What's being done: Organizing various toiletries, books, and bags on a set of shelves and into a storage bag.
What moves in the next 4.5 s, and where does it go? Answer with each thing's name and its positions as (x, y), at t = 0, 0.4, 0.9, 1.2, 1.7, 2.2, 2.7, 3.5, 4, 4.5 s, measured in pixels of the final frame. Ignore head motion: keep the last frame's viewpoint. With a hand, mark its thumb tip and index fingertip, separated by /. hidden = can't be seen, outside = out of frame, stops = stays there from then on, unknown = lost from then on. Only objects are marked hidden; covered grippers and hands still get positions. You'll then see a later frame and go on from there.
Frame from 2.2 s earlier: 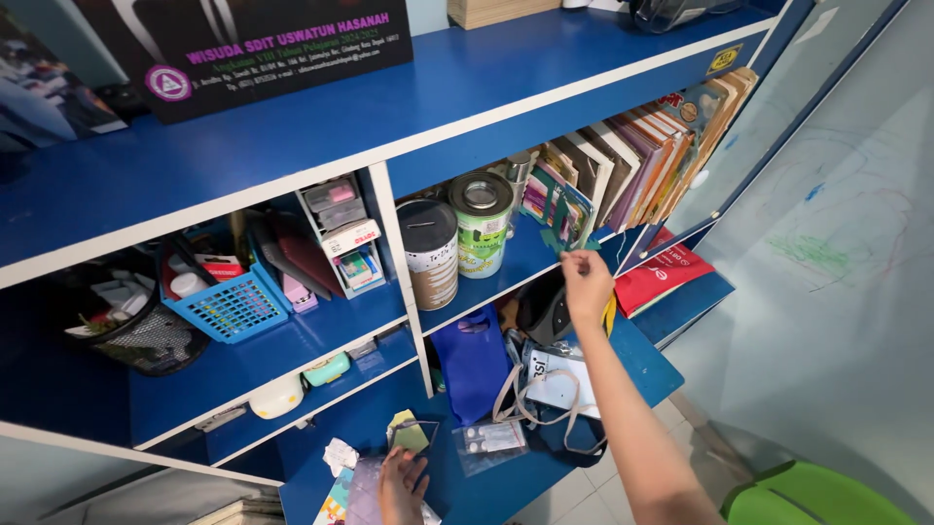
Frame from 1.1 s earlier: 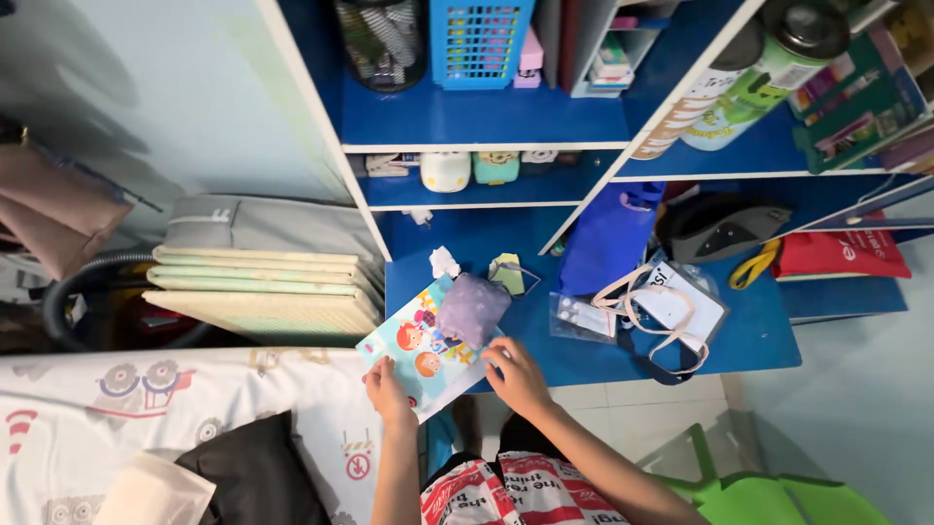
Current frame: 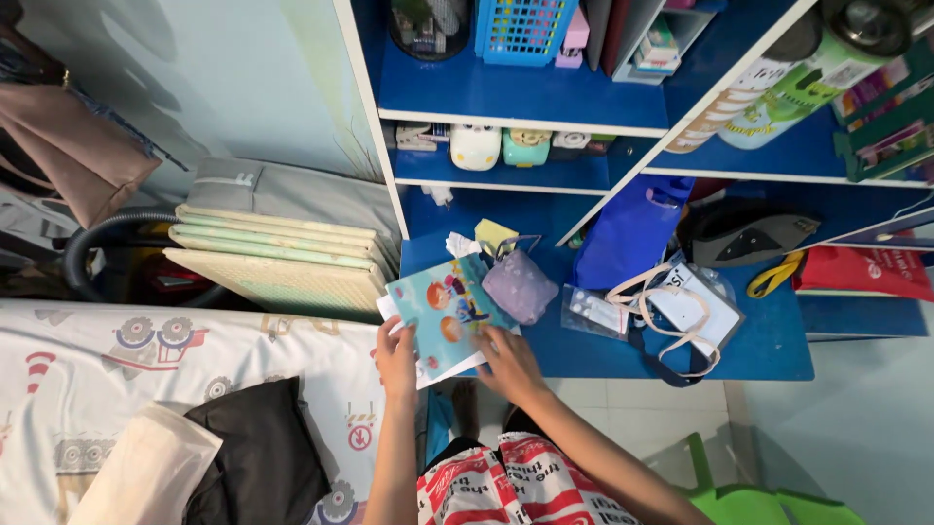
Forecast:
light blue cartoon notebook: (445, 314) (506, 281) (569, 300) (586, 312) (558, 312) (470, 332) (467, 318) (480, 322) (557, 297) (580, 289)
stack of loose white papers: (391, 311) (447, 330) (457, 325) (460, 326) (427, 313) (319, 339) (319, 370) (372, 346) (497, 312) (516, 311)
left hand: (410, 328)/(401, 318) (410, 347)/(385, 342) (441, 306)/(418, 276) (454, 313)/(434, 271) (411, 315)/(405, 295) (308, 360)/(289, 349) (311, 387)/(294, 381) (366, 351)/(352, 340) (542, 314)/(518, 302) (488, 325)/(470, 313)
right hand: (482, 366)/(476, 340) (517, 319)/(520, 296) (565, 334)/(568, 328) (577, 349)/(578, 350) (576, 340)/(576, 327) (497, 335)/(507, 308) (453, 375)/(455, 330) (518, 330)/(522, 330) (592, 319)/(586, 321) (606, 324)/(619, 310)

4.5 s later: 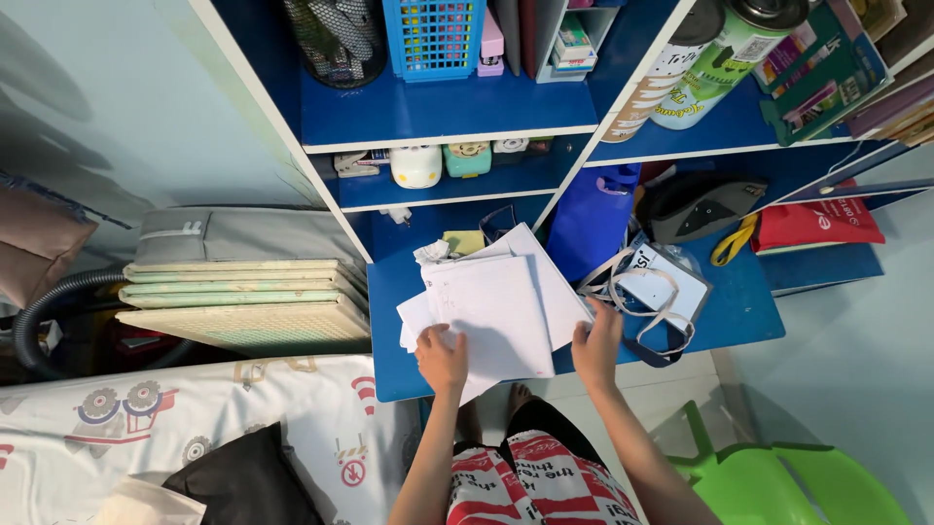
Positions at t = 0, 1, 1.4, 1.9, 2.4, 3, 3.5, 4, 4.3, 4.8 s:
light blue cartoon notebook: (543, 289) (531, 289) (519, 297) (516, 314) (465, 342) (481, 337) (491, 329) (551, 327) (632, 331) (841, 303)
stack of loose white papers: (489, 318) (459, 343) (444, 346) (459, 344) (406, 316) (475, 309) (488, 308) (535, 275) (625, 257) (890, 258)
left hand: (463, 336)/(444, 327) (376, 335)/(420, 320) (422, 354)/(412, 350) (439, 353)/(413, 332) (430, 336)/(422, 335) (435, 335)/(428, 303) (455, 336)/(450, 299) (517, 315)/(510, 288) (600, 300)/(598, 284) (851, 267)/(848, 245)
right hand: (574, 319)/(584, 303) (510, 335)/(500, 317) (475, 334)/(487, 303) (551, 312)/(542, 320) (489, 336)/(492, 323) (518, 345)/(513, 327) (517, 342)/(514, 330) (579, 333)/(576, 310) (653, 352)/(651, 321) (787, 342)/(804, 313)

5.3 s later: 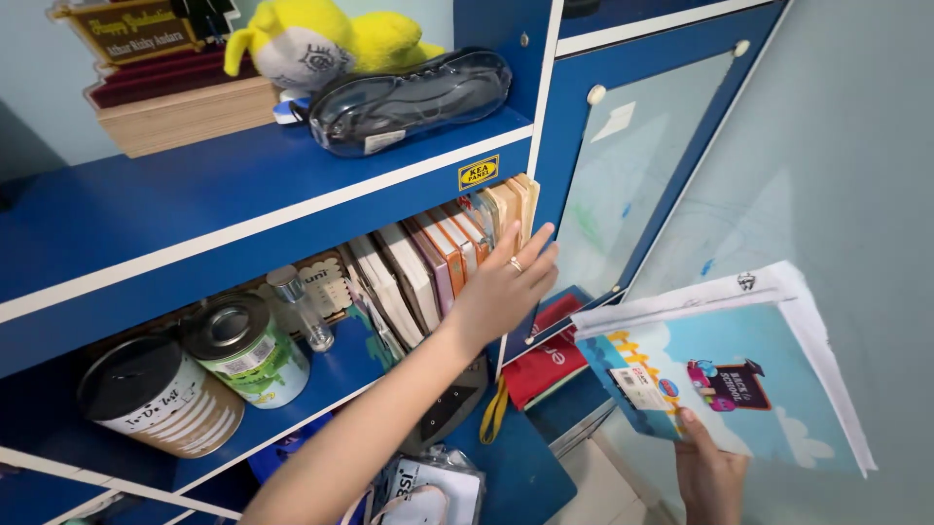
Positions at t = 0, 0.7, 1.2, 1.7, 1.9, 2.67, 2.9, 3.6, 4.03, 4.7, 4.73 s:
light blue cartoon notebook: (718, 382) (663, 284) (667, 253) (607, 249) (586, 249) (570, 247) (555, 228) (552, 220) (540, 222) stops
stack of loose white papers: (730, 289) (677, 228) (682, 185) (608, 173) (580, 174) (579, 218) (558, 200) (554, 180) (541, 185) stops
row of upright books: (445, 260) (439, 251) (437, 256) (439, 247) (438, 246) (450, 241) (448, 243) (466, 244) stops
left hand: (539, 287)/(550, 266) (500, 273)/(524, 247) (508, 282)/(550, 265) (509, 282)/(526, 261) (510, 286)/(521, 265) (513, 291)/(524, 266) (514, 289)/(519, 267) (424, 301)/(366, 270) (414, 309)/(373, 277) stops
right hand: (689, 413)/(704, 385) (627, 308)/(646, 279) (625, 289)/(641, 262) (578, 294)/(592, 269) (557, 300)/(565, 282) (551, 297)/(552, 285) (544, 280)/(541, 271) (541, 297)/(548, 281) (539, 295)/(542, 275) (534, 290)/(539, 284) (534, 289)/(538, 282)

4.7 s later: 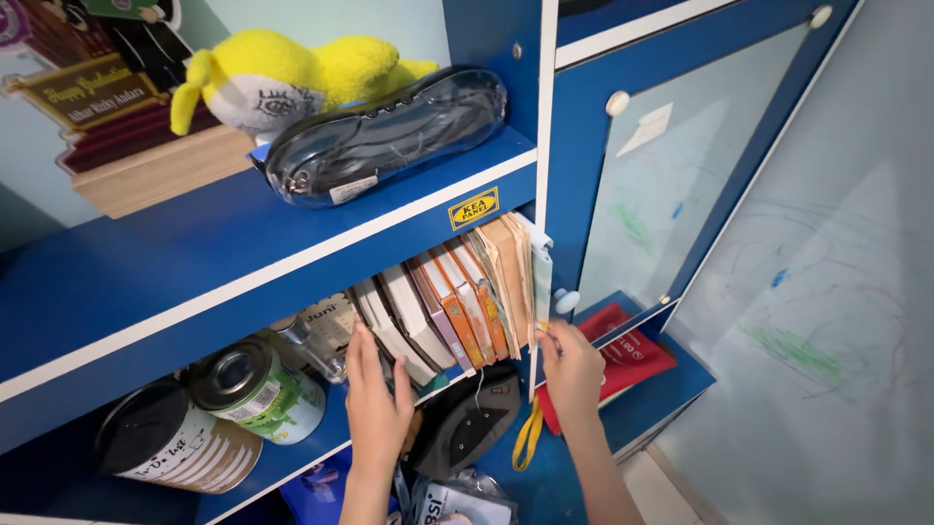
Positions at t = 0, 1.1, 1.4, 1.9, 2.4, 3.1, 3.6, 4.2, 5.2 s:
light blue cartoon notebook: (541, 277) (522, 284) (522, 284) (522, 284) (522, 284) hidden hidden hidden hidden
left hand: (399, 358)/(357, 319) (404, 386)/(379, 356) (427, 390)/(376, 353) (437, 385)/(369, 360) (351, 472)/(337, 448) outside outside outside outside
right hand: (542, 333)/(547, 324) (515, 383)/(520, 362) (501, 387)/(503, 367) (492, 392)/(491, 375) (477, 421)/(475, 405) outside outside outside outside

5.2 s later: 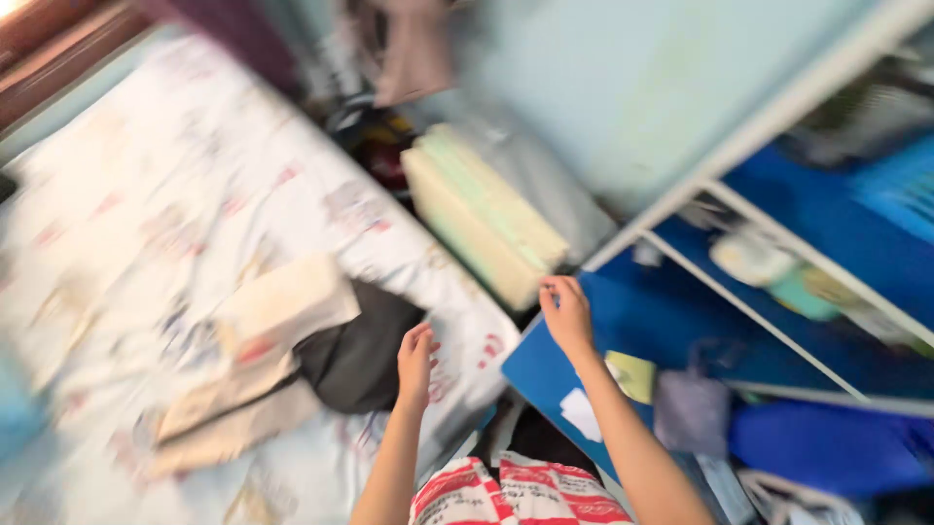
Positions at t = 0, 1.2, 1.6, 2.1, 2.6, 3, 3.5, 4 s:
black fabric bag: (362, 350) (400, 364) (440, 351) (389, 376) (371, 378) stops
beige Leuser drawstring bag: (233, 416) (199, 444) (186, 453) (238, 439) (300, 412) (283, 408) (295, 390) (290, 376)
left hand: (429, 333)/(431, 326) (292, 407)/(283, 400) (253, 395)/(217, 411) (279, 365)/(264, 361) (358, 388)/(358, 392) (345, 406)/(334, 391) (292, 411)/(276, 398) (309, 431)/(290, 424)
right hand: (543, 290)/(544, 282) (450, 363)/(450, 349) (492, 348)/(483, 344) (428, 370)/(438, 351) (382, 389)/(381, 380) (378, 388)/(373, 380) (355, 394)/(347, 396) (351, 400)/(350, 393)

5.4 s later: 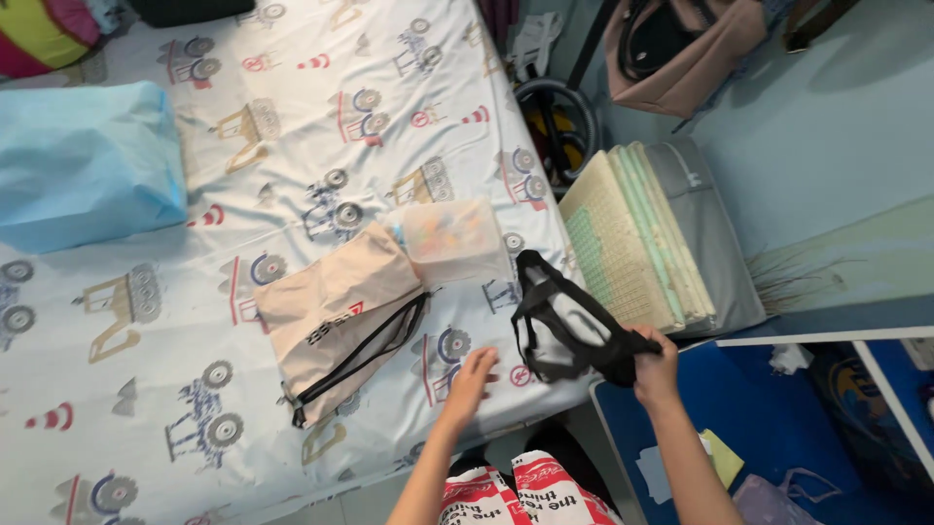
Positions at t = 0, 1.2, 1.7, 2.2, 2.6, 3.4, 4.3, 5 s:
black fabric bag: (576, 328) (583, 342) (534, 373) (493, 419) (523, 364) (554, 328) hidden (576, 340)
beige Leuser drawstring bag: (343, 321) (339, 321) (354, 310) (408, 338) (526, 270) (512, 291) (516, 285) (526, 281)
left hand: (489, 355)/(495, 350) (390, 333)/(377, 322) (376, 322)/(370, 325) (495, 345)/(484, 341) (473, 339)/(469, 328) (545, 325)/(543, 320) (506, 333)/(512, 319) (508, 304)/(512, 293)
right hand: (627, 343)/(630, 342) (607, 338)/(619, 326) (580, 351)/(564, 352) (506, 362)/(498, 361) (583, 339)/(574, 336) (525, 325)/(549, 300) (461, 297)/(461, 285) (502, 328)/(510, 321)

